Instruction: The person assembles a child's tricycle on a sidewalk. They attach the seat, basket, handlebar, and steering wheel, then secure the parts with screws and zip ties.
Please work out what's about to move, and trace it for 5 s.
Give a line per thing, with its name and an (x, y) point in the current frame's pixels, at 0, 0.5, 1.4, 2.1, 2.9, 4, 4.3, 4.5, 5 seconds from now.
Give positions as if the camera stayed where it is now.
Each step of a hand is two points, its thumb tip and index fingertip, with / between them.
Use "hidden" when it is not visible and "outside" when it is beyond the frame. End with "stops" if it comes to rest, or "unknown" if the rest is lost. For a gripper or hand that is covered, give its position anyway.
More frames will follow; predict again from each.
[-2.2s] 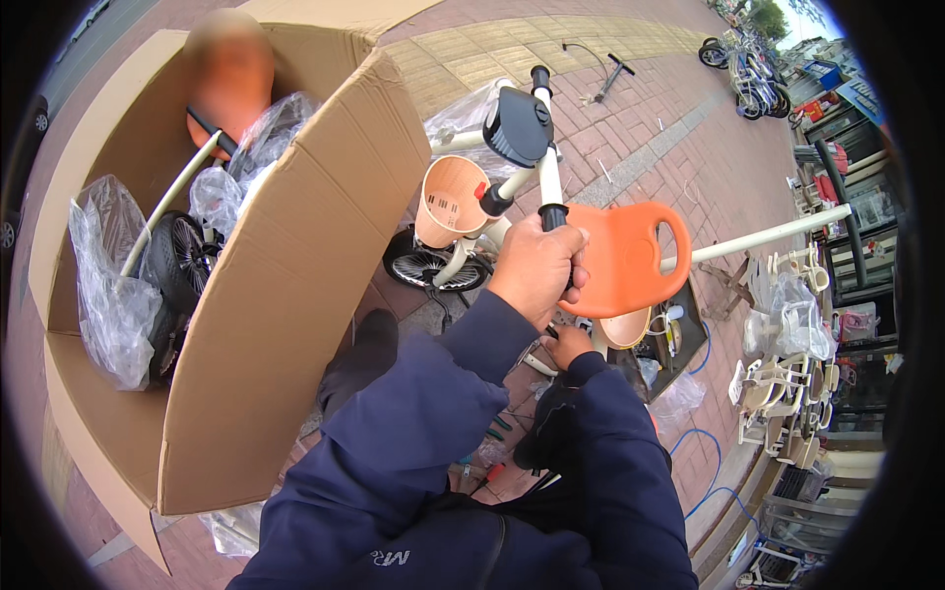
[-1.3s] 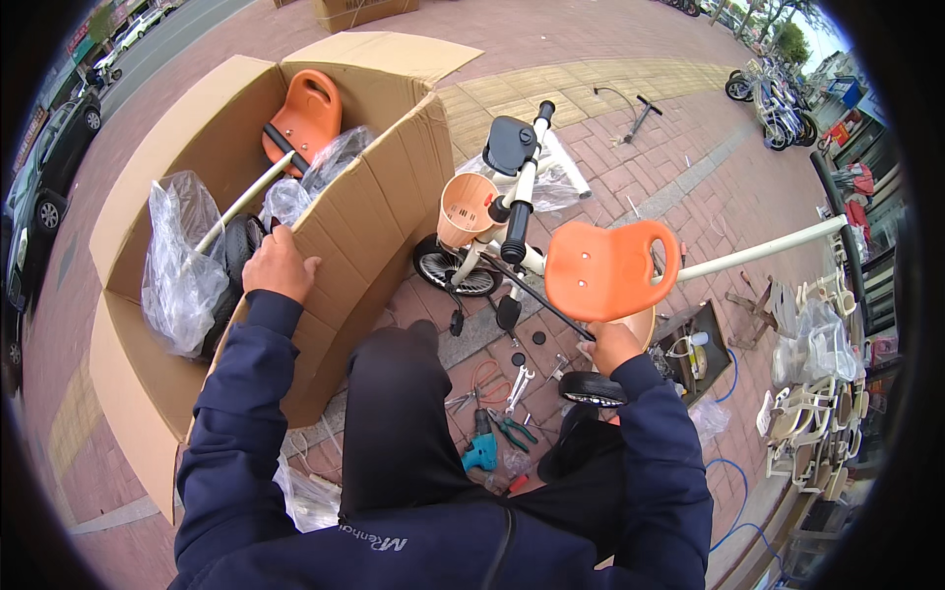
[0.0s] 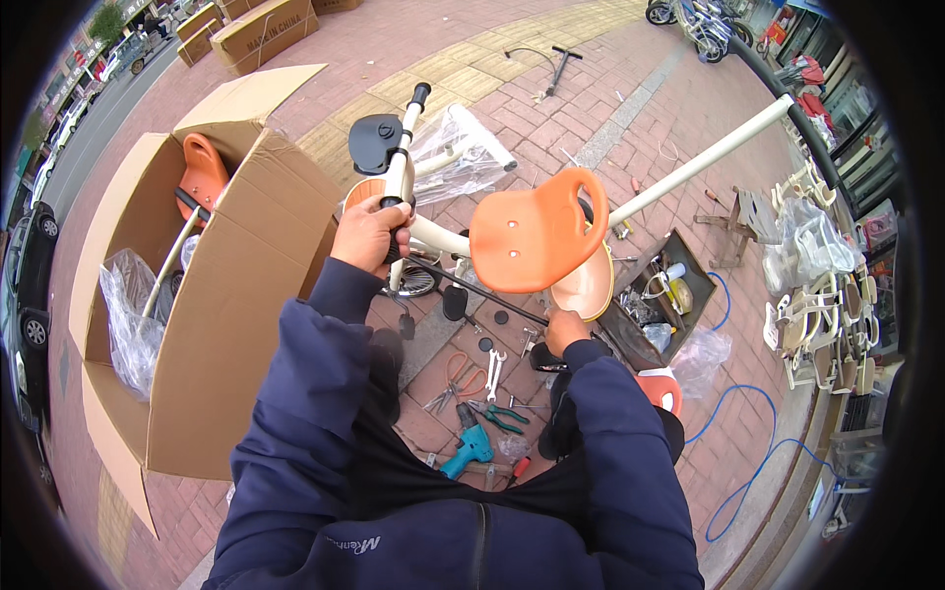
cream tricycle with orange seat and push handle: (509, 246) (489, 249) (478, 260) (470, 261) (479, 261) (478, 262) (477, 262) (483, 254) (479, 241)
thin black steering rod: (484, 294) (454, 284) (438, 282) hidden hidden hidden hidden hidden hidden
left hand: (406, 201)/(407, 206) (370, 213)/(375, 209) (507, 314)/(507, 316) (495, 296)/(499, 299) (500, 298)/(504, 300) (495, 301)/(503, 306) (500, 308)/(504, 316) (547, 350)/(543, 359) (690, 195)/(693, 195)
right hand: (552, 328)/(549, 322) (531, 320)/(531, 314) (582, 290)/(597, 277) (642, 217)/(638, 220) (707, 201)/(704, 197) (695, 199)/(694, 202) (699, 205)/(697, 199) (699, 214)/(696, 204) (674, 256)/(682, 235)

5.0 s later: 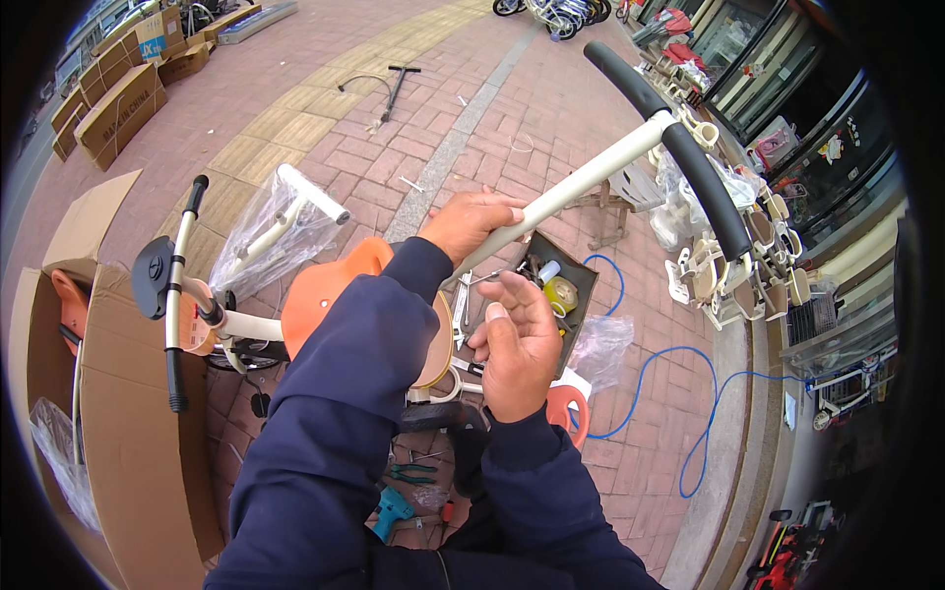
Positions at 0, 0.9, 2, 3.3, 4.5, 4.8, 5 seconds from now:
cream tricycle with orange seat and push handle: (317, 317) (323, 303) (331, 301) stops
left hand: (515, 214)/(524, 207) (515, 218)/(524, 224) (512, 218)/(523, 225) stops
right hand: (493, 308)/(502, 274) (455, 292)/(458, 262) (451, 295)/(455, 262) stops

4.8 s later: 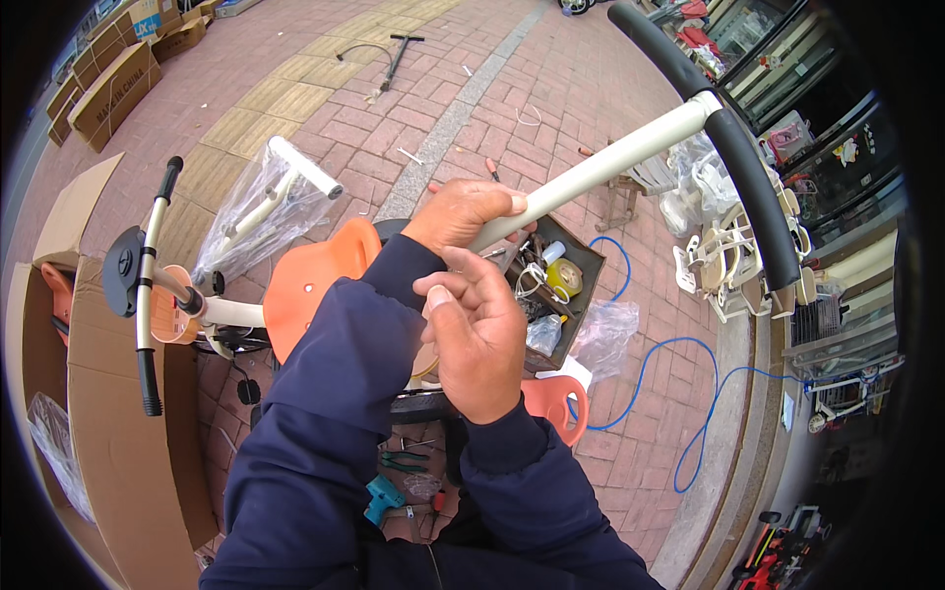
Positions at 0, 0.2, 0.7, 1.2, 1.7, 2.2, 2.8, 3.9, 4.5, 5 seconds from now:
cream tricycle with orange seat and push handle: (300, 305) (300, 306) (303, 307) (305, 306) (308, 307) (312, 311) (301, 340) (336, 300) (334, 321) (314, 307)
thin black steering rod: hidden hidden hidden hidden hidden hidden (251, 338) (289, 339) hidden hidden
left hand: (518, 199)/(530, 214) (518, 202)/(531, 216) (517, 197)/(529, 218) (540, 170)/(553, 204) (473, 186)/(464, 178) (451, 388)/(441, 394) (313, 342)/(317, 340) (366, 344)/(371, 339) unknown
right hand: (438, 294)/(444, 252) (438, 294)/(444, 252) (440, 295)/(445, 252) (440, 294)/(446, 256) (461, 287)/(464, 254) (579, 244)/(574, 231) (484, 235)/(497, 214) (468, 283)/(489, 277) (459, 264)/(474, 256) (464, 231)/(467, 234)

